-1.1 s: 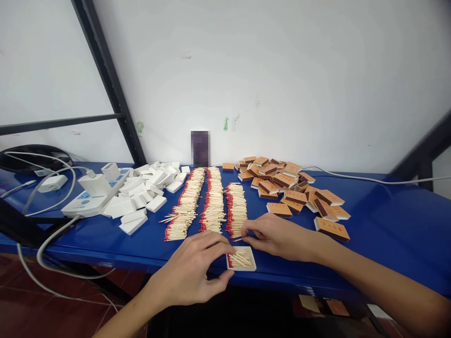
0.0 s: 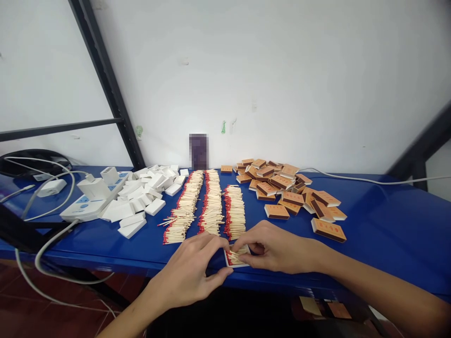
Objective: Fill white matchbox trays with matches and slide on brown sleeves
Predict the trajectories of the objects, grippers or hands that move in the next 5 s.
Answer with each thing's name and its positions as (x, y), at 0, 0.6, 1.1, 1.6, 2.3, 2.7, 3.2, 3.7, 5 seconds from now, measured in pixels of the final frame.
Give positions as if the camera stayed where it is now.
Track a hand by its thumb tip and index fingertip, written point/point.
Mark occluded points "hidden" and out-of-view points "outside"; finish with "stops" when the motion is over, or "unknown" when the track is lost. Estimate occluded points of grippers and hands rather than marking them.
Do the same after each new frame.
small bunch of red-tipped matches: hidden hidden hidden (235, 237) (236, 240) (237, 242) (241, 243) (241, 246) hidden
left hand: (228, 269)/(229, 253) (230, 270)/(233, 259) (230, 269)/(239, 260) (230, 271)/(236, 264) (229, 274)/(233, 263) (230, 274)/(233, 262) (226, 275)/(227, 261) (225, 276)/(227, 262) (227, 273)/(233, 257)
right hand: (241, 260)/(237, 263) (242, 262)/(237, 265) (237, 263)/(246, 265) (244, 240)/(242, 246) (242, 241)/(240, 247) (244, 243)/(244, 250) (248, 246)/(249, 248) (245, 246)/(249, 249) (244, 241)/(245, 245)

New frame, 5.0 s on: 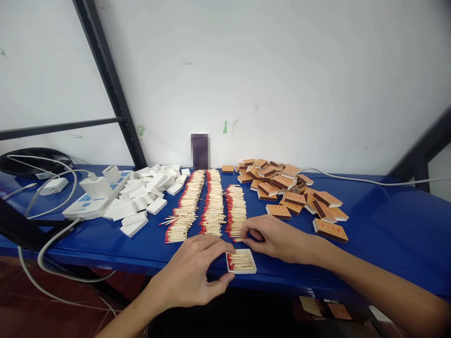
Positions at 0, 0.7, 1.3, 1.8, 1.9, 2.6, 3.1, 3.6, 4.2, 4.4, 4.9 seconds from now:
small bunch of red-tipped matches: (237, 238) (241, 240) (240, 249) hidden hidden hidden hidden hidden hidden hidden hidden
left hand: (229, 273)/(235, 256) (229, 272)/(234, 253) (228, 272)/(232, 253) (225, 282)/(235, 259) (226, 281)/(235, 258) (226, 279)/(233, 258) (228, 272)/(233, 253) (228, 276)/(232, 257) (228, 270)/(232, 252) (228, 271)/(232, 252) (227, 280)/(233, 260)
right hand: (245, 240)/(246, 244) (250, 243)/(250, 243) (246, 249)/(247, 251) (247, 242)/(251, 248) (244, 241)/(248, 246) (242, 240)/(244, 246) (247, 242)/(250, 243) (244, 240)/(243, 241) (243, 248)/(248, 253) (241, 239)/(242, 243) (243, 235)/(241, 241)

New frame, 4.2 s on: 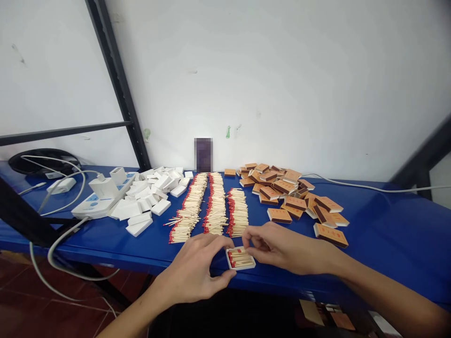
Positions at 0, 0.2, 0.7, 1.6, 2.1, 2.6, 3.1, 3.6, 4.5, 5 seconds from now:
white matchbox tray: (241, 258) (241, 259) (243, 267) (243, 267) (243, 268) (244, 266) (243, 267) (243, 266) (241, 260) (241, 256)
small bunch of red-tipped matches: hidden hidden (237, 235) (239, 237) (239, 238) (240, 239) (241, 242) (242, 244) (240, 253) hidden
left hand: (231, 271)/(234, 253) (231, 271)/(235, 253) (229, 281)/(235, 261) (229, 280)/(235, 261) (229, 280)/(236, 261) (230, 280)/(235, 262) (228, 277)/(229, 263) (228, 277)/(223, 263) (229, 273)/(230, 257) (229, 268)/(236, 253)
right hand: (246, 250)/(250, 255) (243, 241)/(244, 245) (246, 237)/(243, 243) (244, 240)/(243, 245) (244, 239)/(249, 249) (244, 240)/(244, 248) (245, 243)/(244, 248) (245, 243)/(247, 248) (248, 256)/(248, 253) (245, 236)/(245, 242)

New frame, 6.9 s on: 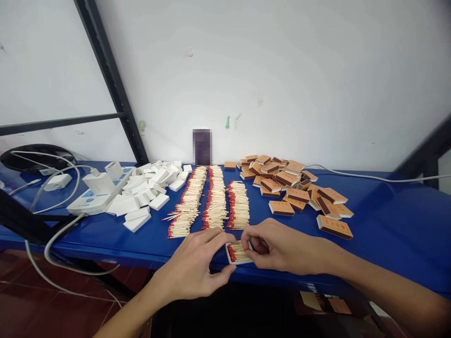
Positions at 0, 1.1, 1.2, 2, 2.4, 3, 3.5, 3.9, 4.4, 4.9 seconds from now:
small bunch of red-tipped matches: hidden (239, 228) (239, 230) (240, 233) (240, 235) (245, 241) (243, 240) (240, 240) (240, 245) (241, 248)
left hand: (230, 265)/(238, 248) (232, 265)/(239, 256) (232, 265)/(238, 256) (231, 265)/(234, 246) (230, 267)/(234, 248) (228, 267)/(232, 247) (227, 272)/(234, 251) (229, 264)/(230, 247) (231, 264)/(237, 251) (232, 264)/(234, 256)
right hand: (251, 257)/(253, 258) (245, 231)/(243, 235) (244, 232)/(244, 235) (245, 234)/(248, 237) (246, 236)/(245, 238) (251, 235)/(254, 239) (250, 241)/(254, 244) (250, 252)/(254, 253) (239, 238)/(244, 244) (240, 246)/(246, 251)

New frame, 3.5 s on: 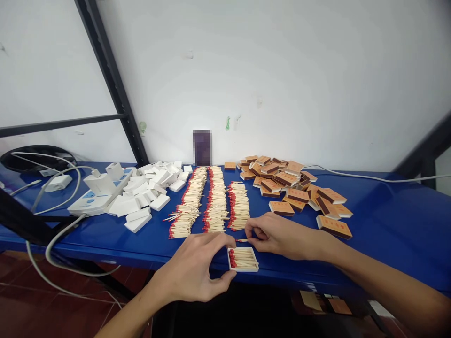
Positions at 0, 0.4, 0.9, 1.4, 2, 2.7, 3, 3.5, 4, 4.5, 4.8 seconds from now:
white matchbox tray: (243, 259) (241, 251) (242, 253) (243, 253) (242, 254) (243, 254) (243, 254) (243, 253) (242, 250) stops
brown matchbox sleeve: (281, 208) (281, 208) (281, 208) (281, 208) (281, 208) (281, 208) (281, 208) (281, 208) (282, 209) (263, 249) (264, 249)
left hand: (227, 272)/(235, 251) (230, 264)/(231, 246) stops
right hand: (250, 240)/(255, 243) (251, 252)/(254, 253) (240, 238)/(245, 244) (241, 246)/(247, 250) (245, 257)/(246, 248) (245, 250)/(248, 252) (244, 251)/(244, 253) (244, 249)/(249, 251) (287, 218)/(280, 207) (270, 259)/(262, 245) (271, 257)/(263, 244)

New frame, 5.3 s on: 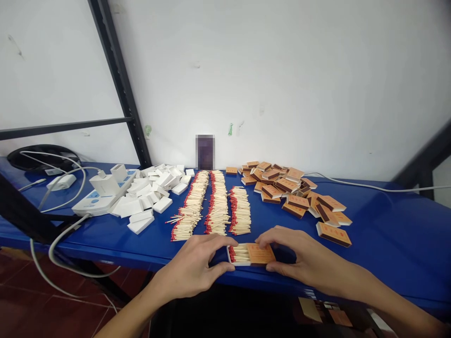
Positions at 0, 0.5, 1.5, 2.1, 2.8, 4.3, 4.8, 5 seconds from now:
brown matchbox sleeve: (261, 254) (245, 258) (383, 192) (380, 213) stops
brown matchbox sleeve: (333, 235) (333, 235) (333, 235) (335, 231) (297, 233) (300, 222) (300, 222) hidden
white matchbox tray: (162, 205) (162, 205) (162, 205) (162, 205) (162, 205) (167, 196) (163, 193) (173, 193)
left hand: (233, 266)/(237, 246) (236, 272)/(242, 248) (234, 279)/(237, 262) (233, 273)/(238, 265) (203, 243)/(208, 247) (172, 197)/(177, 195) (168, 195)/(176, 187) (171, 198)/(178, 187)
right hand: (267, 265)/(259, 251) (251, 274)/(247, 263) (374, 199)/(374, 193) (341, 224)/(338, 217) (301, 238)/(295, 233) (249, 238)/(240, 220) (239, 190)/(234, 186) (240, 222)/(233, 195)

